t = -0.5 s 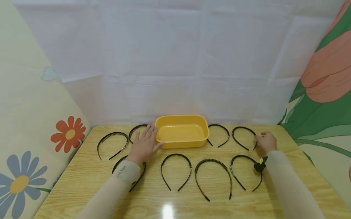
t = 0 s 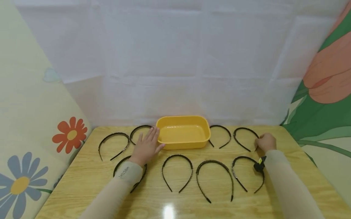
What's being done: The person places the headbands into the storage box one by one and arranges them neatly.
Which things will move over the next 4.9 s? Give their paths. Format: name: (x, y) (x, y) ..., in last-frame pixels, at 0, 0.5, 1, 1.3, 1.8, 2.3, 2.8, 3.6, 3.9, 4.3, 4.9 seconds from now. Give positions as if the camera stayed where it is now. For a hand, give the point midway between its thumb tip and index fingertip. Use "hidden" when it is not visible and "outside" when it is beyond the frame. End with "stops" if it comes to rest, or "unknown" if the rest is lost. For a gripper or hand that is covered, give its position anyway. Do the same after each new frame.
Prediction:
black toothed headband: (246, 139) (246, 139) (244, 139) (244, 139) (246, 137) (243, 133) (236, 129) (222, 125) (214, 124) (203, 127) (192, 129)
right hand: (246, 140) (246, 141) (244, 142) (244, 140) (246, 137) (244, 132) (235, 130) (221, 126) (213, 126) (203, 128) (194, 127)

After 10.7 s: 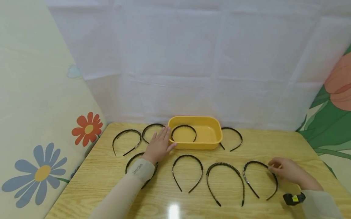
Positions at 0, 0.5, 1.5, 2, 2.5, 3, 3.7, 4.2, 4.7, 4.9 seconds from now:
black headband with silver accents: (261, 179) (260, 179) (263, 174) (262, 167) (258, 156) (253, 143) (238, 132) (227, 125) (216, 122) (211, 121)
right hand: (255, 165) (255, 168) (261, 161) (260, 154) (259, 147) (254, 137) (240, 128) (230, 123) (218, 122) (214, 121)

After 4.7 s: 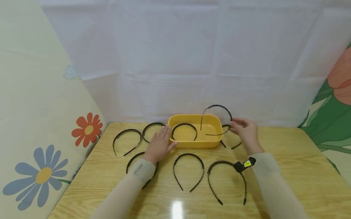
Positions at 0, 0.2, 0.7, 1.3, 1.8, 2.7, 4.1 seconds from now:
black headband with silver accents: (217, 120) (212, 119) (203, 123) (200, 127) (200, 130) stops
right hand: (219, 120) (214, 119) (205, 122) (200, 124) (198, 126) (199, 127) (223, 128)

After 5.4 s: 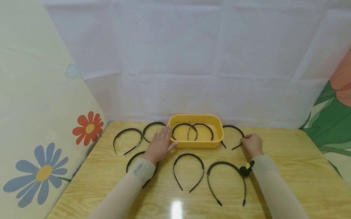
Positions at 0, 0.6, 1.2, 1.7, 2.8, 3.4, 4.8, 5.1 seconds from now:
thin black headband: (233, 137) (232, 140) (234, 144) (237, 146) (238, 141) (239, 132) (221, 119) (212, 120)
right hand: (231, 138) (232, 140) (234, 140) (235, 144) (237, 136) (239, 130) (222, 121) (213, 121)

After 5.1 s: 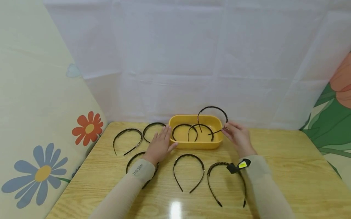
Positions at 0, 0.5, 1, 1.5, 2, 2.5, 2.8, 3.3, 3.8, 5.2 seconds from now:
thin black headband: (213, 120) (202, 121) (194, 123) (189, 126) (188, 128) stops
right hand: (214, 122) (203, 123) (194, 124) (189, 126) (188, 128) (187, 129) (187, 129) (187, 126) (193, 132) (220, 164)

